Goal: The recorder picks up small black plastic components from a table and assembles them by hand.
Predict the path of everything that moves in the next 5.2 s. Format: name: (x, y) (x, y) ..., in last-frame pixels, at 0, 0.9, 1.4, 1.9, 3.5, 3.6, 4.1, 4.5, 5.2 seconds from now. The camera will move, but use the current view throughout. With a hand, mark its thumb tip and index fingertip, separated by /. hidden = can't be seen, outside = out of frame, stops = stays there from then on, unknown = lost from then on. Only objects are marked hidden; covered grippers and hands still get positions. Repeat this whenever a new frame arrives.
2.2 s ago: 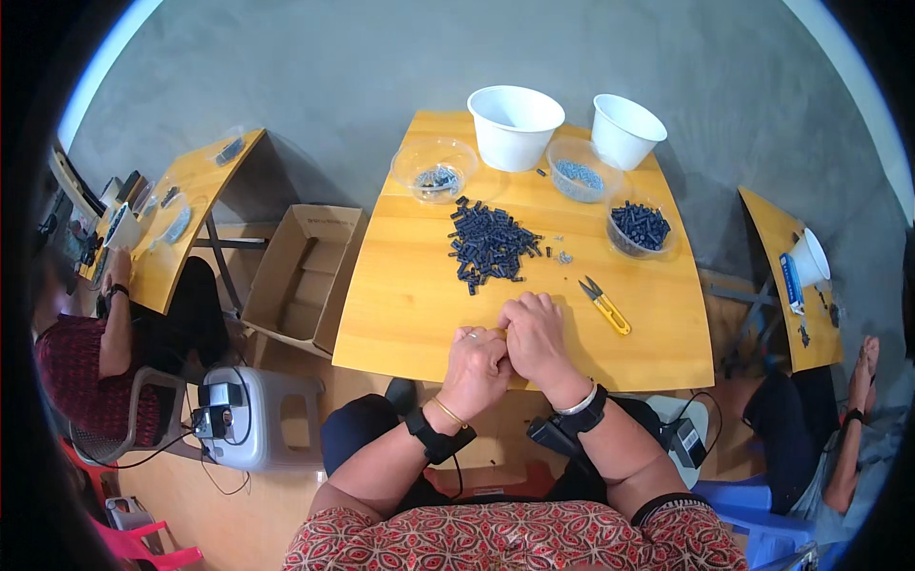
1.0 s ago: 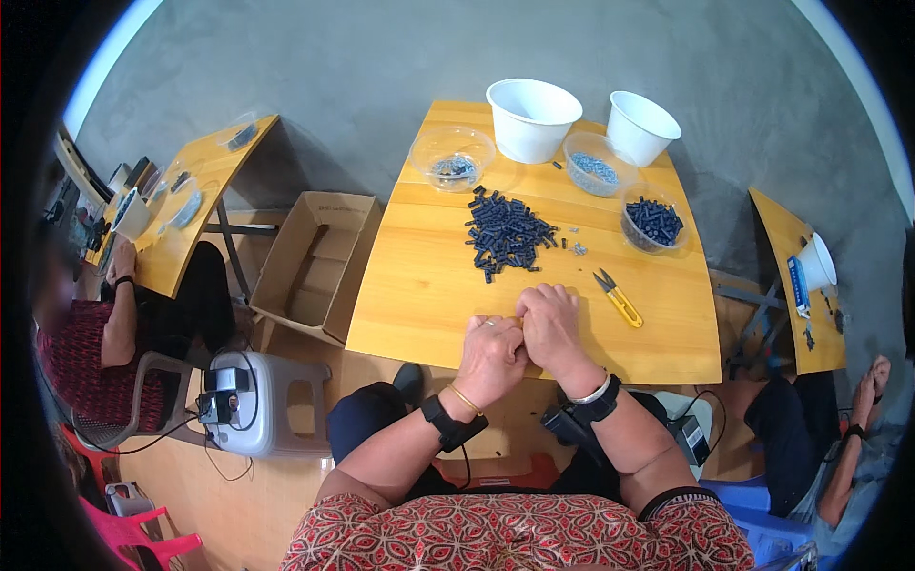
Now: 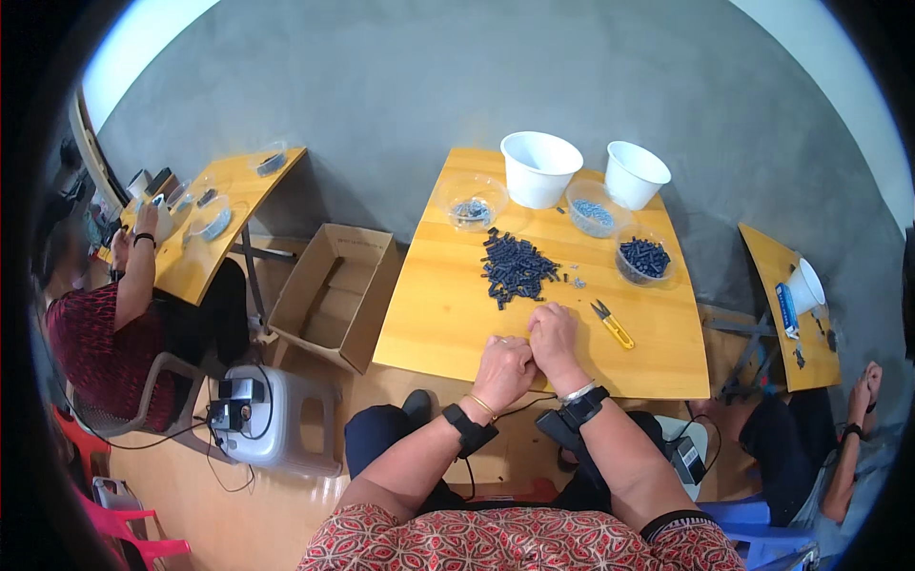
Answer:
left hand: (528, 364)/(526, 366) (528, 363)/(529, 364) (526, 364)/(528, 366) (528, 364)/(528, 364) (531, 359)/(530, 364) (531, 359)/(530, 364) (531, 360)/(530, 364) (533, 361)/(532, 366) (519, 345)/(524, 351)
right hand: (535, 326)/(531, 330) (530, 325)/(530, 332) (530, 326)/(530, 332) (530, 326)/(530, 331) (532, 314)/(529, 320) (533, 313)/(530, 320) (534, 313)/(532, 320) (531, 316)/(531, 322) (558, 375)/(562, 357)

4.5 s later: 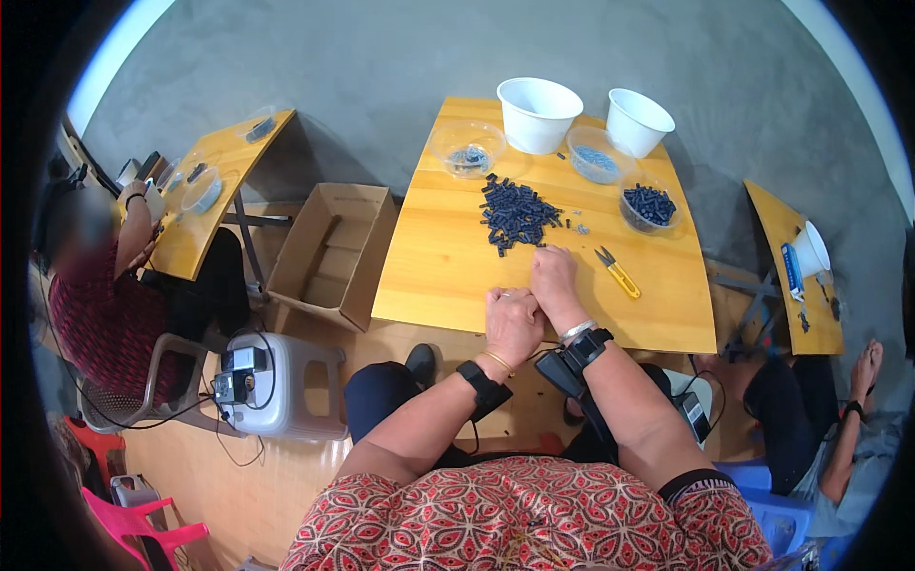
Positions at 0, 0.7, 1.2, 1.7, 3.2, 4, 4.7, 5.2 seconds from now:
small black plastic assembly: hidden (537, 287) (561, 324) (546, 323) hidden hidden (518, 265) (553, 302)
left hand: (537, 310)/(536, 316) (522, 290)/(528, 296) (538, 328)/(549, 331) (521, 338)/(532, 333) (542, 317)/(541, 320) (541, 323)/(542, 324) (516, 276)/(517, 289) (536, 308)/(541, 321)
right hand: (534, 264)/(534, 270) (564, 322)/(568, 303) (579, 331)/(578, 323) (574, 325)/(571, 310) (554, 276)/(545, 273) (546, 282)/(543, 288) (557, 288)/(553, 278) (561, 310)/(561, 302)

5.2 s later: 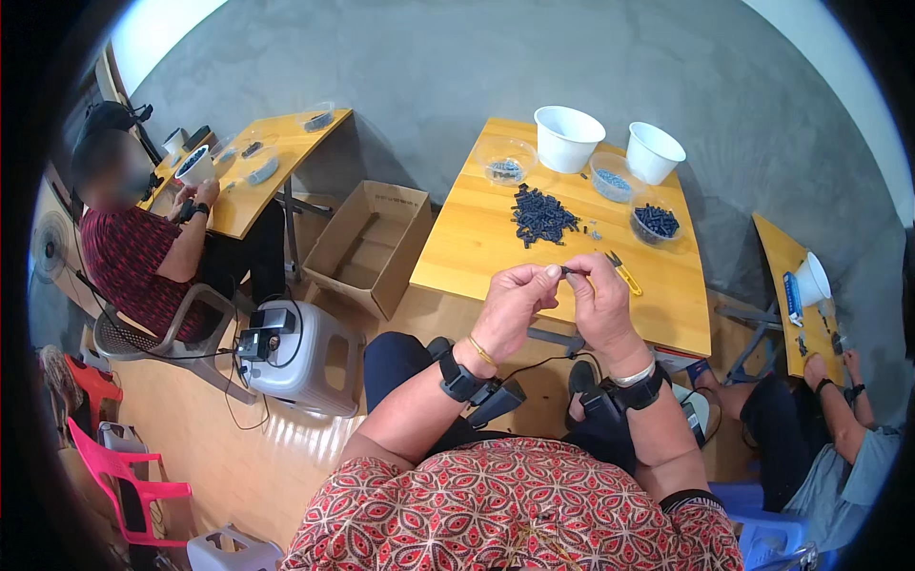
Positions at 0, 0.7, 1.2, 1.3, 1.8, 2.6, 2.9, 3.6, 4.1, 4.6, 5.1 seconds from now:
yellow thread snips: (626, 276) hidden hidden hidden (620, 267) (623, 277) (594, 298) (580, 306) (577, 308) (578, 309) (581, 321)
small black plastic assembly: (565, 270) (567, 272) (567, 273) (568, 274) (548, 273) (531, 265) (535, 269) (537, 269) (541, 275) (548, 277) (549, 285)
left hand: (551, 274)/(554, 286) (548, 280)/(553, 282) (549, 280)/(553, 283) (549, 278)/(554, 282) (534, 277)/(541, 281) (517, 274)/(524, 277) (518, 280)/(526, 280) (525, 284)/(529, 272) (530, 290)/(533, 279) (536, 291)/(536, 278) (537, 293)/(540, 282)
right hand: (570, 276)/(571, 269) (594, 271)/(595, 259) (575, 275)/(576, 269) (577, 275)/(578, 270) (623, 269)/(627, 264) (618, 294)/(616, 287) (589, 311)/(582, 302) (574, 323)/(566, 285) (573, 323)/(563, 286) (571, 321)/(563, 269) (578, 328)/(566, 281)

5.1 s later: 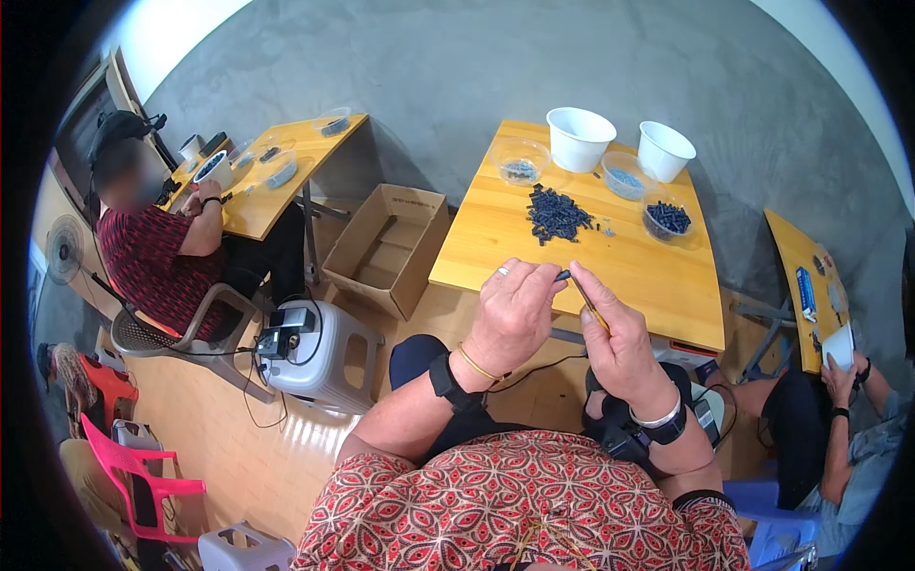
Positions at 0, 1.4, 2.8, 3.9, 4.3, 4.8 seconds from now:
yellow thread snips: (592, 307) (620, 251) stops
small black plastic component: (598, 226) (598, 226) (598, 226) (571, 253) (558, 265) (555, 267)
left hand: (551, 284)/(553, 272) (553, 282)/(559, 278) (541, 272)/(545, 276) (525, 267)/(532, 269) (548, 266)/(559, 271) (549, 267)/(554, 270)
right hand: (590, 316)/(577, 270) (599, 286)/(596, 274) (617, 203)/(612, 198) (585, 204)/(582, 201) (559, 278)/(558, 267) (618, 220)/(617, 217)

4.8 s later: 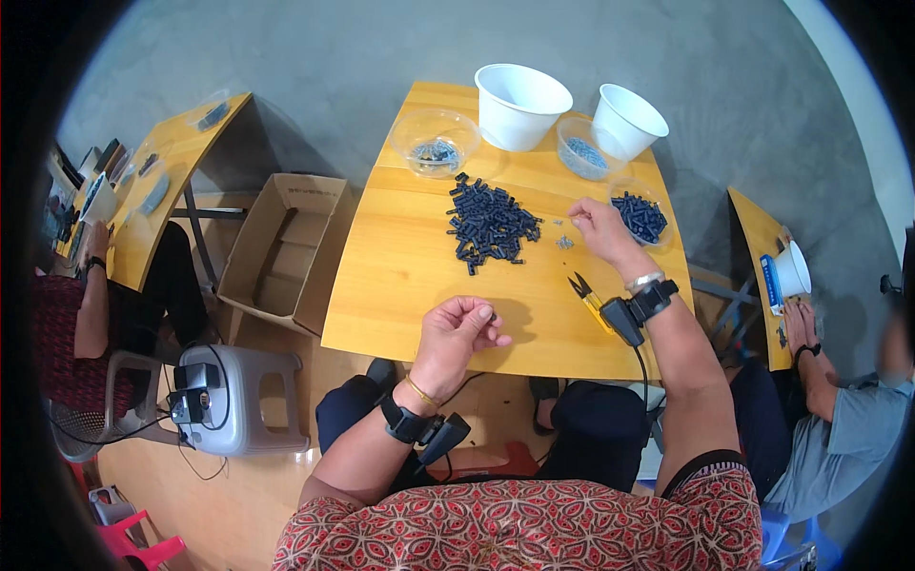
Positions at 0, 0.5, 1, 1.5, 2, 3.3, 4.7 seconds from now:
small black plastic component: (493, 315) (462, 306) (430, 296) (399, 287) hidden (486, 302) (499, 317)
tiny gray insert: (558, 223) hidden hidden hidden hidden (528, 298) (504, 316)
left hand: (484, 311)/(491, 314) (486, 314)/(490, 308) (473, 310)/(482, 314) (386, 278)/(400, 279) (401, 285)/(418, 281) (483, 314)/(489, 302) (491, 324)/(495, 319)
right hand: (572, 221)/(571, 216) (570, 228)/(569, 226) (584, 303)/(583, 291) (518, 297)/(518, 291) (461, 258)/(460, 256) (532, 298)/(525, 289) (509, 317)/(504, 315)

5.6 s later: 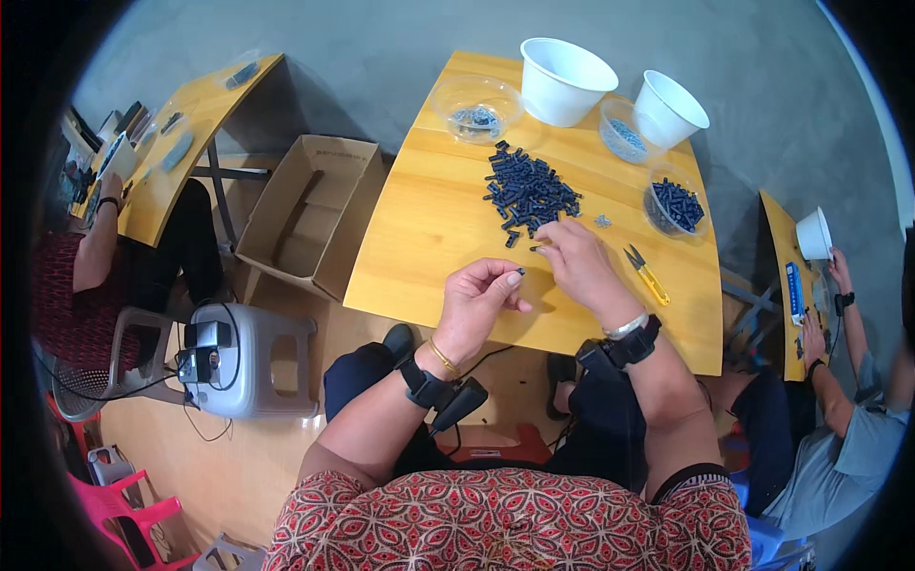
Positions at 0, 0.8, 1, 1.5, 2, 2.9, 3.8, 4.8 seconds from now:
small black plastic component: (519, 271) (526, 278) (527, 278) (527, 281) (530, 292) (528, 279) hidden hidden
small black plastic component: (535, 248) (538, 277) (536, 279) (535, 281) (536, 293) (536, 278) hidden hidden
left hand: (512, 278)/(519, 276) (517, 284)/(527, 275) (519, 285)/(529, 275) (521, 286)/(530, 277) (526, 296)/(530, 297) (520, 285)/(526, 279) (535, 308)/(539, 303) (527, 319)/(527, 323)
right hand: (546, 252)/(546, 246) (543, 278)/(543, 276) (541, 280)/(542, 279) (539, 284)/(542, 281) (541, 299)/(541, 299) (541, 284)/(540, 279) (557, 279)/(554, 278) (538, 268)/(531, 263)

